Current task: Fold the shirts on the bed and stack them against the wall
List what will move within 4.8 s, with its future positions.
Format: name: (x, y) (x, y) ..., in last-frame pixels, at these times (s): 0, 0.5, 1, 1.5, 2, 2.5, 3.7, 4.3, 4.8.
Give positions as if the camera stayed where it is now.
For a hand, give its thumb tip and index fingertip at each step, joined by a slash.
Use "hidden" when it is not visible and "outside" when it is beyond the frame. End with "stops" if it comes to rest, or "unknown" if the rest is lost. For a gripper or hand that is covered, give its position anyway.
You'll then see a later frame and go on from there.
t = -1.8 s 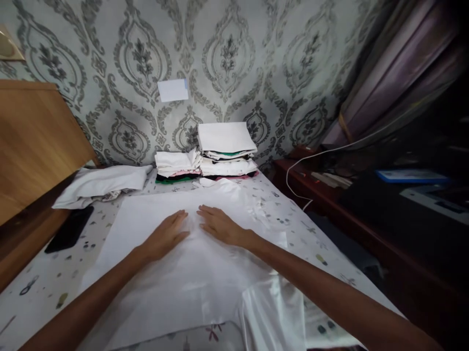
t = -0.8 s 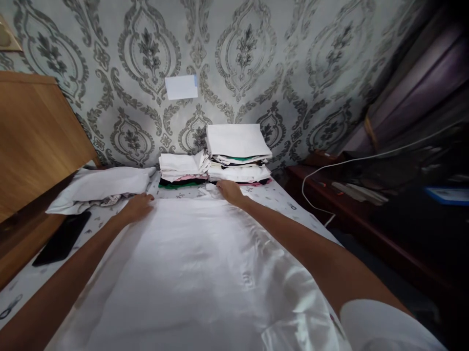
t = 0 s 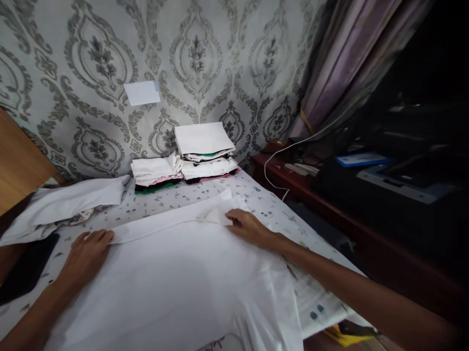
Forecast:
white T-shirt: (176, 278) (175, 282) (180, 277) (178, 273) (181, 273) (181, 266) (172, 272) (168, 274) (184, 266)
left hand: (106, 241)/(113, 239) (96, 248)/(103, 244) (88, 245)/(97, 241) (97, 229)/(94, 232) (95, 228)/(88, 240) (88, 225)/(91, 227) (102, 241)/(108, 238) (99, 247)/(105, 245) (143, 232)/(136, 219)
right hand: (230, 226)/(229, 224) (238, 227)/(226, 227) (229, 200)/(223, 201) (216, 200)/(217, 194) (223, 195)/(231, 191) (232, 188)/(234, 190) (218, 231)/(215, 234) (218, 222)/(216, 221) (216, 203)/(219, 194)

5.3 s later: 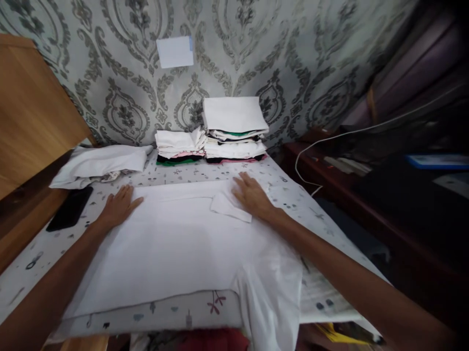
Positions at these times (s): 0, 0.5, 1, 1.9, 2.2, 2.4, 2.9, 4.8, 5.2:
white T-shirt: (187, 237) (193, 241) (193, 240) (193, 238) (191, 236) (192, 240) (185, 238) (184, 219) (196, 216)
left hand: (140, 198)/(133, 188) (198, 210)/(198, 202) (231, 213)/(231, 205) (217, 197)/(221, 197) (227, 213)/(226, 197) (226, 215)/(225, 198) (177, 253)/(186, 228) (111, 222)/(110, 226) (113, 220)/(109, 225)
right hand: (233, 191)/(233, 180) (243, 216)/(236, 218) (255, 199)/(249, 202) (242, 199)/(238, 193) (241, 189)/(247, 179) (242, 186)/(247, 177) (291, 256)/(278, 235) (276, 231)/(275, 210) (286, 224)/(280, 210)

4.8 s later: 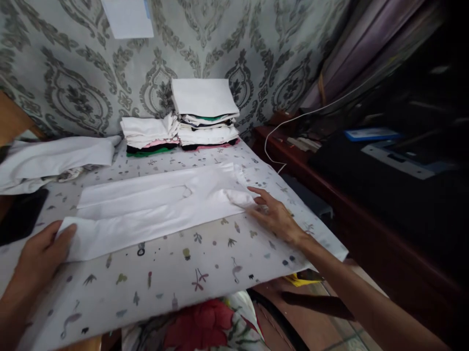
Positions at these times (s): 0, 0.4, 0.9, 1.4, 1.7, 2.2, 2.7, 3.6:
white T-shirt: (161, 210) (174, 205) (176, 204) (179, 207) (178, 207) (179, 203) stops
left hand: (76, 225)/(76, 229) (79, 222)/(76, 229) (198, 176)/(196, 176) (204, 170)/(203, 171) (201, 168)/(199, 170) (198, 170)/(197, 170) stops
right hand: (249, 207)/(248, 189) (257, 200)/(252, 189) (261, 200)/(256, 185) (264, 197)/(260, 183) (261, 205)/(259, 184) (269, 197)/(261, 190) (272, 209)/(263, 190) (276, 207)/(263, 201)

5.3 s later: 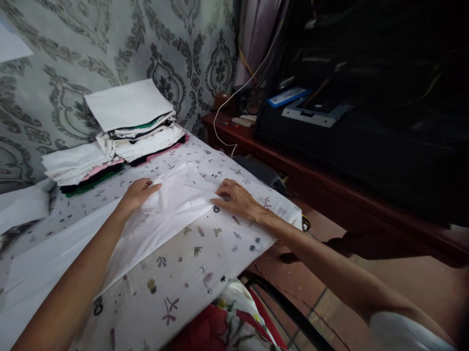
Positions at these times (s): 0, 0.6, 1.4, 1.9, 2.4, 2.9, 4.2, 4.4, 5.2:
right hand: (213, 199)/(219, 202) (219, 198)/(213, 190) (220, 201)/(215, 208) (234, 191)/(227, 194) (240, 169)/(227, 172) (242, 173)/(231, 174) (224, 143)/(211, 148) (205, 134)/(192, 141) (198, 134)/(186, 144)

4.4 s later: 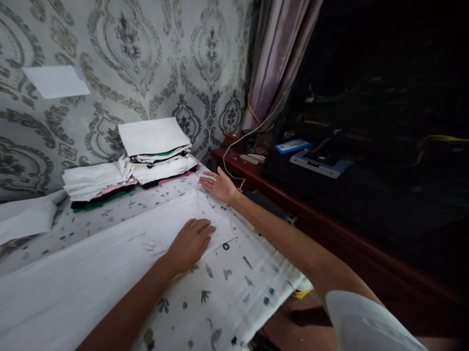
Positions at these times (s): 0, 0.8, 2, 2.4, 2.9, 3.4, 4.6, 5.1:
white T-shirt: (132, 260) (134, 258) (136, 254) (132, 260) (133, 264) (122, 265) (131, 262) (131, 259)
left hand: (209, 236)/(216, 231) (209, 236)/(216, 230) (192, 210)/(193, 214) (192, 210)/(194, 214) (169, 209)/(178, 207) (173, 241)/(173, 245) (181, 225)/(184, 227) (169, 234)/(172, 234)
right hand: (217, 167)/(205, 172) (211, 166)/(199, 174) (197, 194)/(190, 188) (199, 194)/(191, 195) (198, 199)/(188, 201) (191, 240)/(183, 235) (193, 203)/(191, 203) (190, 223)/(177, 220)

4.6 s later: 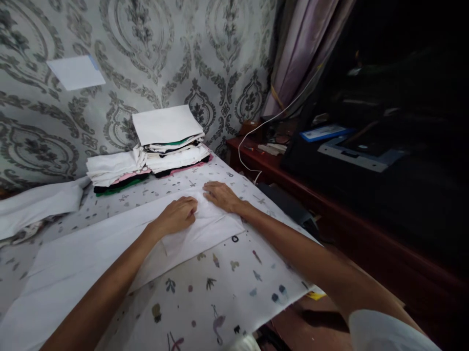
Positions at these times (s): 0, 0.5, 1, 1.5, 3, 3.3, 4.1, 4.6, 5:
white T-shirt: (143, 244) (141, 240) (138, 246) (139, 247) (133, 251) (135, 253) (138, 250) stops
left hand: (190, 213)/(193, 216) (177, 221)/(180, 222) (182, 220)/(178, 225) (192, 212)/(191, 203) (171, 221)/(174, 224) (172, 214)/(174, 212) (165, 208)/(162, 212) (166, 204)/(155, 215) (161, 224)/(156, 215)
right hand: (203, 193)/(201, 192) (199, 212)/(186, 209) (195, 210)/(191, 214) (194, 206)/(193, 208) (192, 225)/(182, 213) (193, 212)/(184, 211) (197, 209)/(189, 194) (199, 211)/(188, 199) (190, 219)/(185, 218)

